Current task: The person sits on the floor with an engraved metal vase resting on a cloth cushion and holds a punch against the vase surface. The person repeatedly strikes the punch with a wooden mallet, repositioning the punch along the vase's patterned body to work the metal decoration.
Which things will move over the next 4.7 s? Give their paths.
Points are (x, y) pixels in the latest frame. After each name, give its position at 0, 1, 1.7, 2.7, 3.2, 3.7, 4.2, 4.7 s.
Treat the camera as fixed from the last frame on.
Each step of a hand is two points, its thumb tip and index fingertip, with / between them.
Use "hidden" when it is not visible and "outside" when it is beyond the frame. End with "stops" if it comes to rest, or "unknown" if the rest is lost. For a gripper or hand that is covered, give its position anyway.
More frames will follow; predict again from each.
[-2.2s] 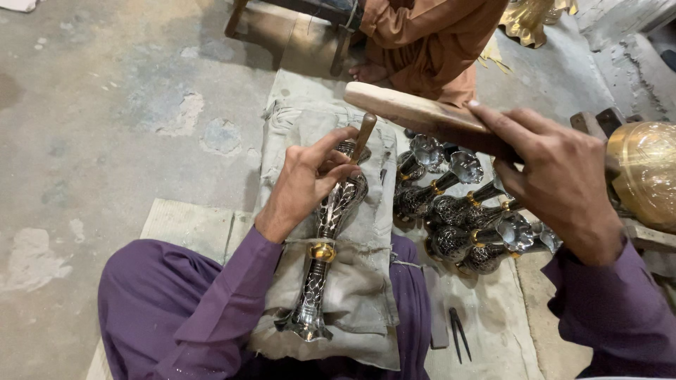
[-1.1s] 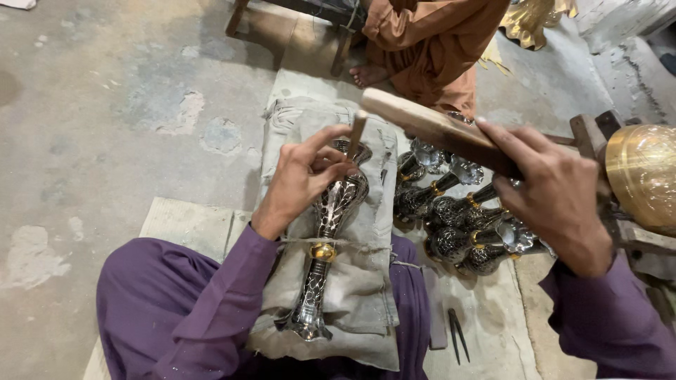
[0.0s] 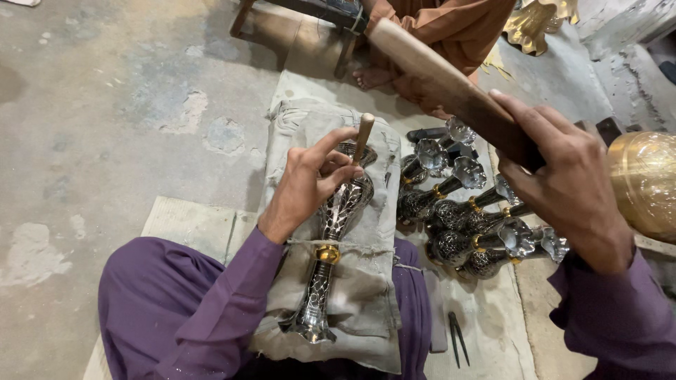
wooden mallet: (473, 108) (477, 132) (499, 108) (466, 111) (459, 118) (454, 128) (458, 124) (461, 149)
left hand: (358, 170)/(357, 130) (358, 169)/(364, 130) (356, 169)/(363, 129) (353, 171)/(362, 129) (353, 170)/(362, 130) (350, 171)/(363, 131) (349, 174)/(362, 134) (341, 168)/(347, 131)
right hand: (504, 152)/(504, 98) (503, 167)/(491, 122) (514, 145)/(520, 93) (493, 143)/(494, 97) (489, 145)/(490, 104) (491, 151)/(481, 109) (489, 162)/(485, 111) (495, 182)/(483, 133)

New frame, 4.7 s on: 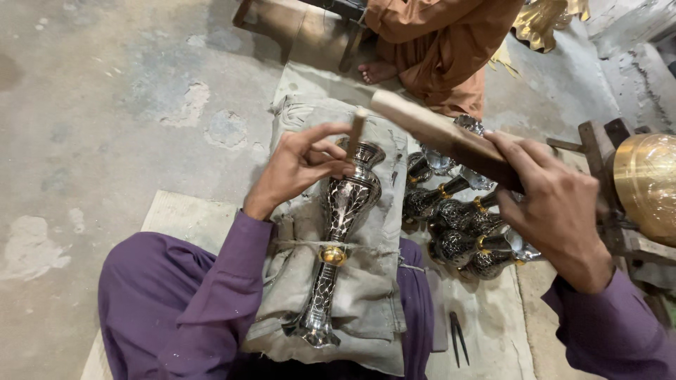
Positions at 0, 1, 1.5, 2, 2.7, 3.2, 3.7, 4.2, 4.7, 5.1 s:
wooden mallet: (470, 150) (473, 87) (473, 84) (467, 89) (473, 111) (479, 121) (489, 262) (306, 322) (258, 357) (262, 371)
slim engraving punch: (355, 134) (347, 135) (349, 136) (350, 136) (348, 136) (344, 139) (218, 175) (283, 242) (282, 235) (267, 231)
left hand: (346, 166)/(354, 128) (344, 165)/(345, 126) (344, 165)/(346, 127) (343, 166)/(346, 127) (342, 165)/(346, 127) (336, 168)/(342, 130) (238, 198)/(217, 164) (303, 265)/(285, 226) (303, 259)/(286, 224) (286, 252)/(268, 219)
right hand: (504, 184)/(494, 134) (494, 115)/(493, 68) (498, 117)/(496, 72) (498, 120)/(494, 71) (490, 128)/(474, 91) (502, 148)/(483, 104) (400, 281)/(419, 267) (357, 337)/(353, 305) (333, 348)/(329, 327) (325, 358)/(318, 340)

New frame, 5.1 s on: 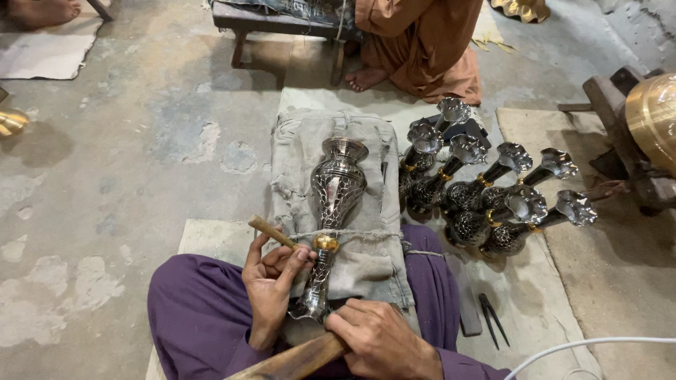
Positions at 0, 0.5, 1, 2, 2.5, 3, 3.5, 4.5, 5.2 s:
wooden mallet: (290, 362) (444, 241) (431, 192) (440, 119) (443, 116) (440, 139) (449, 143) (478, 131) (495, 130)
slim engraving punch: (280, 236) (295, 185) (339, 159) (359, 162) (359, 163) (360, 163) (365, 162) (371, 164) (372, 162)
left hand: (300, 253)/(281, 226) (305, 211)/(294, 178) (341, 184)/(332, 146) (357, 183)/(355, 150) (358, 183)/(355, 150) (356, 181)/(354, 149) (358, 181)/(358, 148) (365, 183)/(365, 151) (365, 183)/(368, 150)
right hand: (350, 346)/(339, 329) (379, 289)/(391, 284) (425, 257)/(431, 233) (479, 161)/(477, 108) (478, 157)/(472, 112) (481, 160)/(472, 115) (498, 161)/(483, 117) (505, 171)/(501, 118) (509, 180)/(506, 125)

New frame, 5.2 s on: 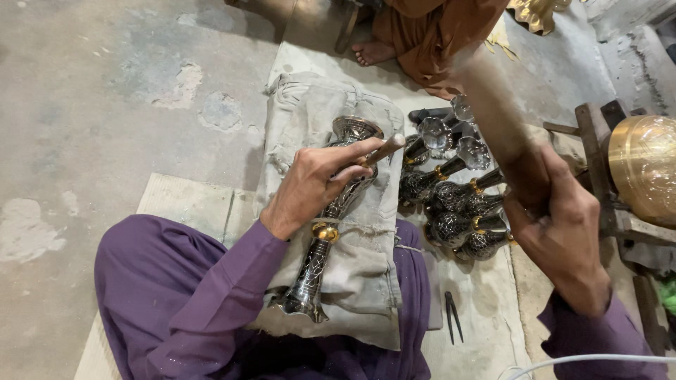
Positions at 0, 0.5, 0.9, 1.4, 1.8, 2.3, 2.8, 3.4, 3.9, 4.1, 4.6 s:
wooden mallet: (512, 142) (524, 140) (486, 164) (502, 133) (488, 154) (489, 160) (514, 141) (492, 159) (495, 155) (539, 124) (544, 139)
slim engraving punch: (381, 152) (383, 153) (383, 153) (369, 152) stops
left hand: (369, 172)/(381, 138) (370, 171)/(382, 138) (368, 172)/(381, 139) (360, 170)/(365, 137) stops
right hand: (512, 195)/(527, 141) (515, 194)/(525, 146) (527, 196)/(520, 148) (520, 183)/(527, 134) (516, 171)/(504, 135) (525, 170)/(526, 132) (517, 170)/(519, 136) (527, 172)/(526, 133) (518, 171)/(522, 135) (519, 166)/(521, 133) (530, 162)/(543, 122)

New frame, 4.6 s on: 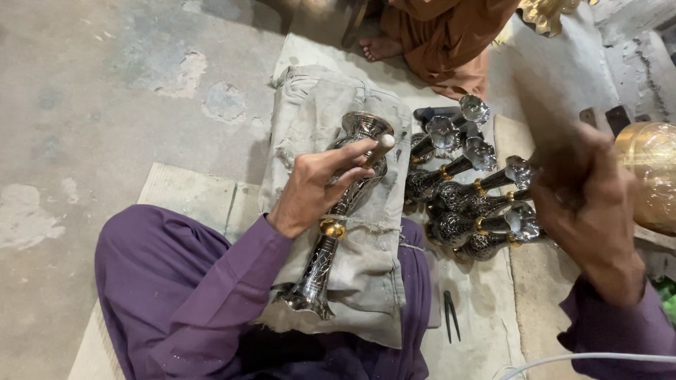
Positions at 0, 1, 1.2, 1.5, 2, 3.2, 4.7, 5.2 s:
wooden mallet: (555, 142) (539, 137) (500, 152) (495, 150) (497, 146) (480, 162) (428, 160) (429, 166)
slim engraving punch: (378, 152) (382, 155) (381, 156) (373, 155) (368, 153) (357, 156) (364, 169) (365, 173)
left hand: (364, 173)/(372, 138) (366, 176)/(377, 142) (367, 177)/(378, 143) (362, 174)/(370, 139) (360, 174)/(365, 140) (351, 170)/(358, 140) (348, 195)/(357, 159) (353, 199)/(362, 162)
right hand: (539, 165)/(555, 126) (522, 177)/(530, 142) (526, 165)/(533, 138) (532, 174)/(535, 137) (537, 162)/(527, 127) (519, 185)/(508, 150) (462, 196)/(457, 146) (470, 194)/(460, 153)

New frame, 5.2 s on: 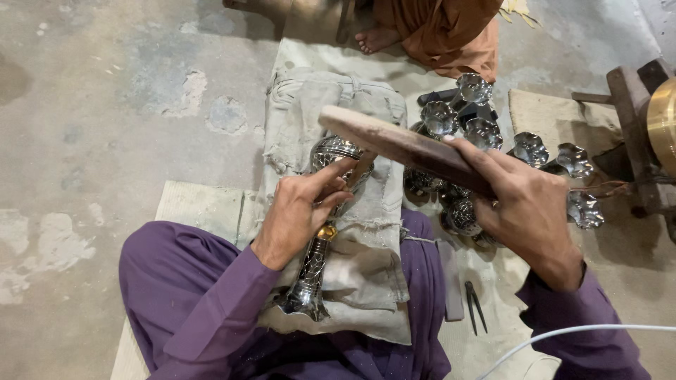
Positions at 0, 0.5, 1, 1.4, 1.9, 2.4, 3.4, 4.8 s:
wooden mallet: (428, 154) (442, 139) (447, 152) (449, 149) (453, 155) (452, 155) (482, 122) (492, 115)
right hand: (475, 179)/(458, 137) (474, 171)/(465, 124) (482, 176)/(473, 137) (487, 178)/(475, 131) (491, 185)/(480, 137) (494, 180)/(478, 139) (503, 164)/(500, 118) (497, 170)/(489, 126)

